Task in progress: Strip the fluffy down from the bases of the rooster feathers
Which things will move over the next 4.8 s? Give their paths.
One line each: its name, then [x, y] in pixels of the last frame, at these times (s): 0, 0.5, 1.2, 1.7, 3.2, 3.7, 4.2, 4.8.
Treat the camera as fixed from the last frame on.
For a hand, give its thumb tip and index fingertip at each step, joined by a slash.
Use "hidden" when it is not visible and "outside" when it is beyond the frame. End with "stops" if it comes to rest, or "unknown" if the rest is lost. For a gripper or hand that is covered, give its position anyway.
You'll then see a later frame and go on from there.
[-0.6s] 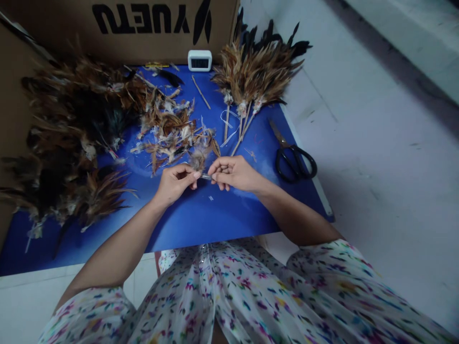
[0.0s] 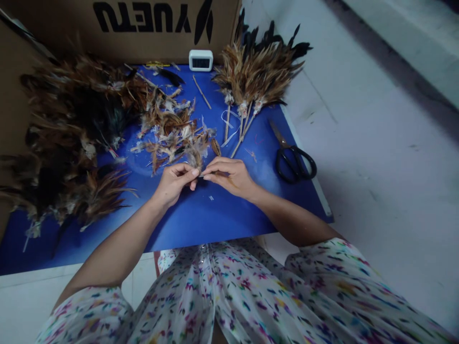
small bunch of brown rooster feathers: [196, 155] [199, 159] [206, 166] [205, 168] [164, 144] [172, 141] [183, 146] [185, 150]
thin pale binding strip: hidden hidden hidden hidden [187, 166] [189, 176] [194, 177] hidden
left hand: [201, 171]/[197, 177] [203, 174]/[201, 178] [209, 182]/[203, 188] [209, 184]/[203, 189] [181, 156]/[174, 164] [184, 158]/[178, 164] [193, 165]/[189, 170] [195, 165]/[192, 172]
right hand: [204, 178]/[203, 176] [213, 168]/[212, 170] [210, 177]/[211, 179] [209, 180]/[211, 181] [199, 175]/[196, 171] [198, 170]/[201, 171] [204, 169]/[202, 165] [203, 165]/[204, 164]

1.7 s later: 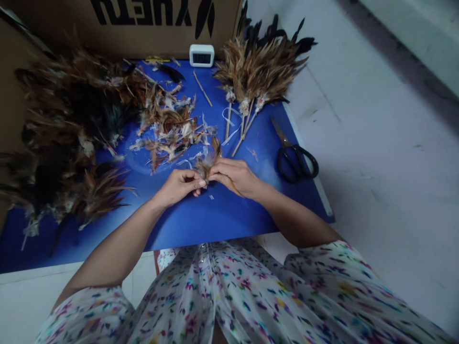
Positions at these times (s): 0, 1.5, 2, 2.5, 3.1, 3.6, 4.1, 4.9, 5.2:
small bunch of brown rooster feathers: [206, 166] [164, 142] [171, 139] [183, 144] [185, 148] [192, 149] [200, 156] stops
thin pale binding strip: hidden [187, 165] [189, 175] [195, 175] hidden hidden hidden hidden hidden
left hand: [209, 183]/[203, 188] [180, 154]/[174, 162] [184, 157]/[178, 162] [193, 163]/[189, 169] [195, 164]/[192, 171] [198, 166]/[194, 172] [203, 169]/[198, 177] [200, 172]/[200, 178] [200, 172]/[198, 179]
right hand: [210, 179]/[211, 180] [199, 173]/[197, 170] [198, 168]/[201, 169] [204, 168]/[202, 163] [203, 164]/[205, 162] [203, 163]/[207, 162] [202, 168]/[204, 166] [202, 168]/[200, 171] [202, 169]/[200, 173]

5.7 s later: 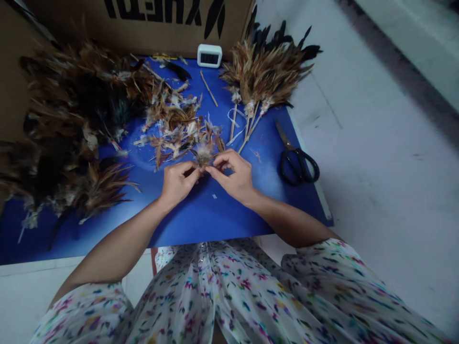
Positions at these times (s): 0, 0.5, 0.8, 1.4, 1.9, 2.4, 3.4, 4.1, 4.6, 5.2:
small bunch of brown rooster feathers: [204, 154] [210, 156] [215, 157] [219, 160] [220, 160] [220, 161] [189, 133] [187, 132] [188, 135] [189, 136]
left hand: [202, 168]/[201, 176] [205, 171]/[202, 179] [206, 173]/[203, 180] [215, 177]/[211, 182] [212, 173]/[207, 178] [216, 178]/[211, 183] [191, 151]/[188, 158] [187, 152]/[187, 157] stops
right hand: [208, 167]/[214, 169] [202, 169]/[212, 173] [203, 169]/[210, 172] [209, 174]/[213, 176] [207, 174]/[213, 172] [209, 174]/[215, 177] [147, 225]/[143, 219] [130, 252]/[128, 252] [139, 245]/[139, 243] [133, 252]/[126, 258]

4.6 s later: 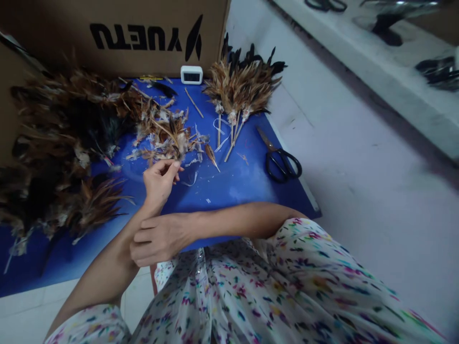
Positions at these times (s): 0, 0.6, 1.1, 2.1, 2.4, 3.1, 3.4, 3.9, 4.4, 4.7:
small bunch of brown rooster feathers: [179, 145] [180, 146] [145, 136] [142, 134] [152, 136] [161, 141] [155, 138] [155, 136] [157, 138] [159, 140]
left hand: [179, 162]/[180, 166] [181, 163]/[181, 167] [151, 149]/[152, 155] [151, 148]/[151, 156] [160, 150]/[158, 156] [165, 153]/[165, 159] [160, 150]/[159, 156] [163, 153]/[161, 158] [166, 155]/[167, 162] [168, 155]/[169, 162]
right hand: [137, 257]/[138, 256] [132, 264]/[125, 273] [172, 169]/[169, 171] [180, 143]/[177, 144] [181, 140]/[178, 142] [179, 142]/[178, 144] [172, 144]/[176, 145] [168, 141]/[169, 139] [164, 146]/[166, 143] [168, 145]/[166, 146]

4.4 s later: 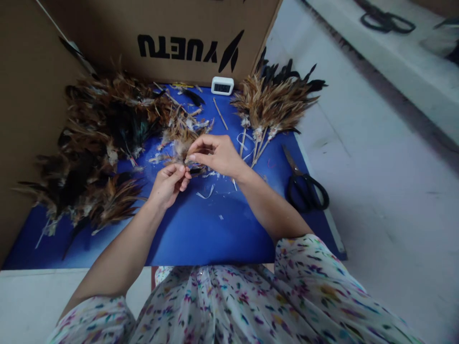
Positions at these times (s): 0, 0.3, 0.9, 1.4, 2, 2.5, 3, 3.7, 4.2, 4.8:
small bunch of brown rooster feathers: [182, 149] [183, 150] [181, 150] [179, 147] [187, 148] [188, 148] [190, 149] [190, 151] [190, 155] [156, 139]
left hand: [189, 167]/[187, 172] [190, 166]/[189, 172] [189, 166]/[189, 173] [184, 163]/[185, 170] [188, 166]/[189, 173] [191, 169]/[193, 176] [193, 173]/[191, 176] [193, 176]/[192, 177] [193, 179]/[189, 182] [166, 153]/[161, 160]
right hand: [188, 158]/[190, 155] [192, 157]/[189, 157] [190, 161]/[188, 164] [188, 162]/[191, 157] [181, 166]/[190, 166] [183, 168]/[190, 167] [185, 170]/[193, 168] [187, 173]/[192, 169] [189, 176]/[191, 172] [189, 160]/[188, 158]

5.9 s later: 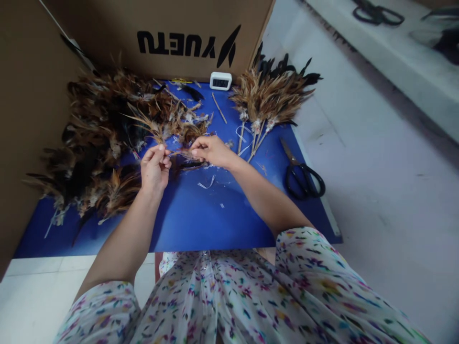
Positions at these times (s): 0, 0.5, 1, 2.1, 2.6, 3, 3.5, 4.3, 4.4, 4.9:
small bunch of brown rooster feathers: [158, 130] [169, 131] [176, 133] [188, 141] [186, 141] [186, 141] [164, 132] [150, 128] stops
dark feather clump with pale downy base: [191, 162] [192, 163] [197, 161] [201, 168] stops
left hand: [167, 144]/[163, 149] [175, 148]/[171, 153] [181, 152]/[176, 155] [194, 161]/[191, 165] [194, 161]/[190, 166] [194, 161]/[190, 166] [174, 146]/[168, 153] [160, 140]/[157, 146] stops
right hand: [192, 152]/[192, 153] [204, 163]/[204, 150] [205, 149]/[207, 147] [195, 148]/[198, 147] [193, 153]/[193, 151] [193, 157]/[193, 155] [201, 153]/[198, 153] [177, 161]/[175, 161] [178, 161]/[177, 162] [194, 157]/[197, 154]

